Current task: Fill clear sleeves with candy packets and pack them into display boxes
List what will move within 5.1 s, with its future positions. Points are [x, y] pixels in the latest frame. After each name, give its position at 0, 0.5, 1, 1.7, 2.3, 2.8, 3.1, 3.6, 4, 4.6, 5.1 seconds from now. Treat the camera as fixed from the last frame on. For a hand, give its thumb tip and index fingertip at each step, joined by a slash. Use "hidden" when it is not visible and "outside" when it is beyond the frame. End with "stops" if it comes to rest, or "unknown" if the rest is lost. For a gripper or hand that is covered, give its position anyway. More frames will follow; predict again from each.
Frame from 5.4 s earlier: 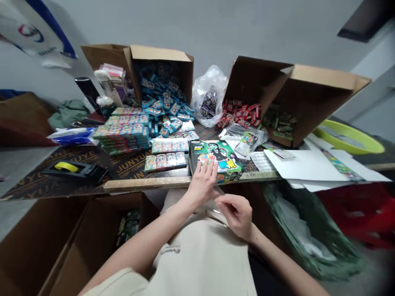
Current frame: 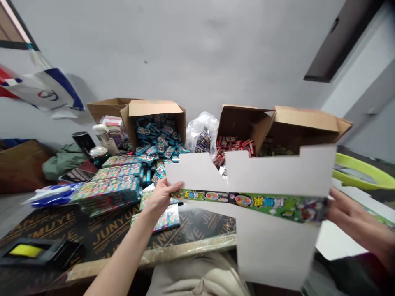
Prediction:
green display box with white interior: [253, 206] [239, 211] [232, 160] [231, 218] [231, 229] [237, 231] [236, 230] [225, 239] [227, 240] [245, 236] [225, 179]
left hand: [185, 183]/[183, 176] [181, 164]/[164, 159] [225, 133]/[225, 134] [195, 191]/[196, 178] [203, 195]/[203, 192] [211, 214]/[198, 200] [205, 213]/[196, 198] [206, 213]/[202, 203] [209, 220]/[202, 205] [232, 230]/[205, 195] [231, 234]/[240, 220]
right hand: [315, 191]/[301, 181] [283, 230]/[259, 219] [273, 157]/[293, 138] [220, 195]/[227, 210] [211, 223]/[219, 234] [254, 199]/[253, 182] [231, 203]/[232, 182] [230, 199]/[226, 200] [225, 221]/[218, 196] [241, 186]/[235, 185] [231, 207]/[226, 192]

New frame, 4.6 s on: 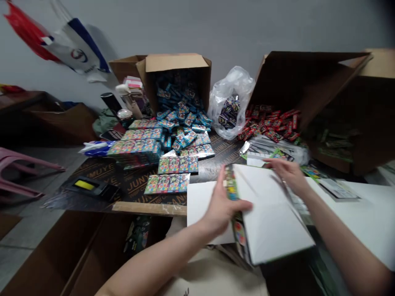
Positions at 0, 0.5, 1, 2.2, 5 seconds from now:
green display box with white interior: [262, 214] [249, 154] [248, 174] [248, 174] hidden
stack of filled candy sleeves: [135, 153] [135, 153] [130, 153] [137, 165] hidden
left hand: [259, 212]/[226, 168] [250, 211]/[264, 200] [110, 140]/[112, 148] [122, 165]/[125, 149] [163, 187]/[150, 177]
right hand: [275, 164]/[265, 163] [255, 185]/[250, 169] [171, 157]/[171, 152] [148, 174]/[136, 147] unknown

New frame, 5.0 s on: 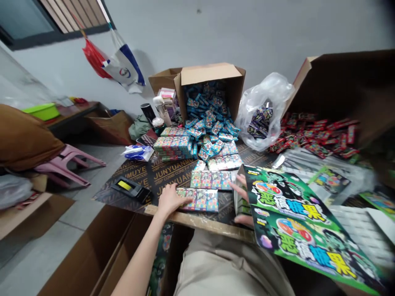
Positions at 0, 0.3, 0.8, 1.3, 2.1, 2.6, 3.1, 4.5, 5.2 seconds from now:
stack of filled candy sleeves: hidden [244, 191] [244, 191] [244, 191] [244, 191] [244, 191] [244, 191] [244, 191] [262, 202]
stack of filled candy sleeves: [173, 146] [173, 146] [173, 146] [173, 146] [170, 146] [176, 151] [168, 165] [190, 188] [249, 238]
filled candy sleeve: [197, 200] [192, 201] [200, 178] [210, 160] [221, 157] stops
filled candy sleeve: [211, 180] [211, 180] [213, 168] [215, 167] hidden hidden hidden hidden hidden
left hand: [192, 196]/[179, 184] [190, 202]/[180, 189] [199, 177]/[194, 175] [207, 162]/[204, 161] [163, 138]/[161, 146] [166, 145]/[166, 151] [157, 163]/[153, 148] [181, 205]/[178, 174] [212, 184]/[215, 172]

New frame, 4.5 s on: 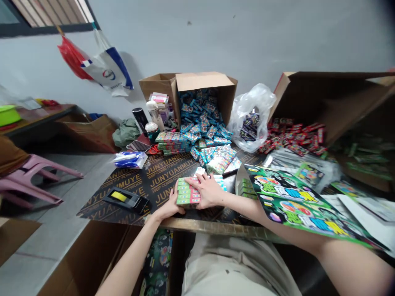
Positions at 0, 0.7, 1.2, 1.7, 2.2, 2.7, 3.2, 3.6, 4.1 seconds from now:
green display box with white interior: [290, 197] [290, 197] [290, 197] [290, 197] [290, 197] [290, 197] [256, 174] [258, 172] [271, 200]
stack of filled candy sleeves: [247, 189] [265, 198] [282, 206] [279, 198] [279, 198] [279, 198] [279, 198] [279, 198] hidden
stack of filled candy sleeves: [193, 192] [264, 231] [266, 163] [257, 176] [254, 174] [254, 177] [250, 172] [250, 172] hidden
left hand: [185, 210]/[179, 179] [218, 185]/[218, 174] [249, 219]/[259, 185] unknown
right hand: [197, 209]/[186, 178] [276, 235]/[232, 186] [265, 177]/[261, 145] [255, 189]/[242, 162] [252, 191]/[238, 162] [258, 180]/[253, 167] [278, 181]/[275, 170] [270, 202]/[269, 185] [321, 222]/[307, 231]

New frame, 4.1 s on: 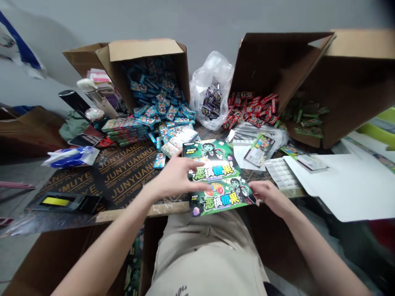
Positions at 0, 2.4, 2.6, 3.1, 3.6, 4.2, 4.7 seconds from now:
green display box with white interior: [216, 174] [213, 167] [201, 189] [145, 200] [149, 202] [149, 202] [147, 193]
strip of clear tape: hidden hidden hidden hidden hidden [77, 191] [114, 236]
left hand: [210, 185]/[203, 162] [192, 171]/[192, 164] [166, 205]/[168, 189] [79, 229]/[62, 224] [75, 218]/[69, 216] [75, 218]/[69, 214] [141, 240]/[138, 216]
right hand: [254, 184]/[247, 194] [242, 167]/[244, 156] [231, 184]/[238, 166] [126, 187]/[119, 168] [40, 216]/[54, 217] [94, 206]/[93, 204] [120, 244]/[123, 246]

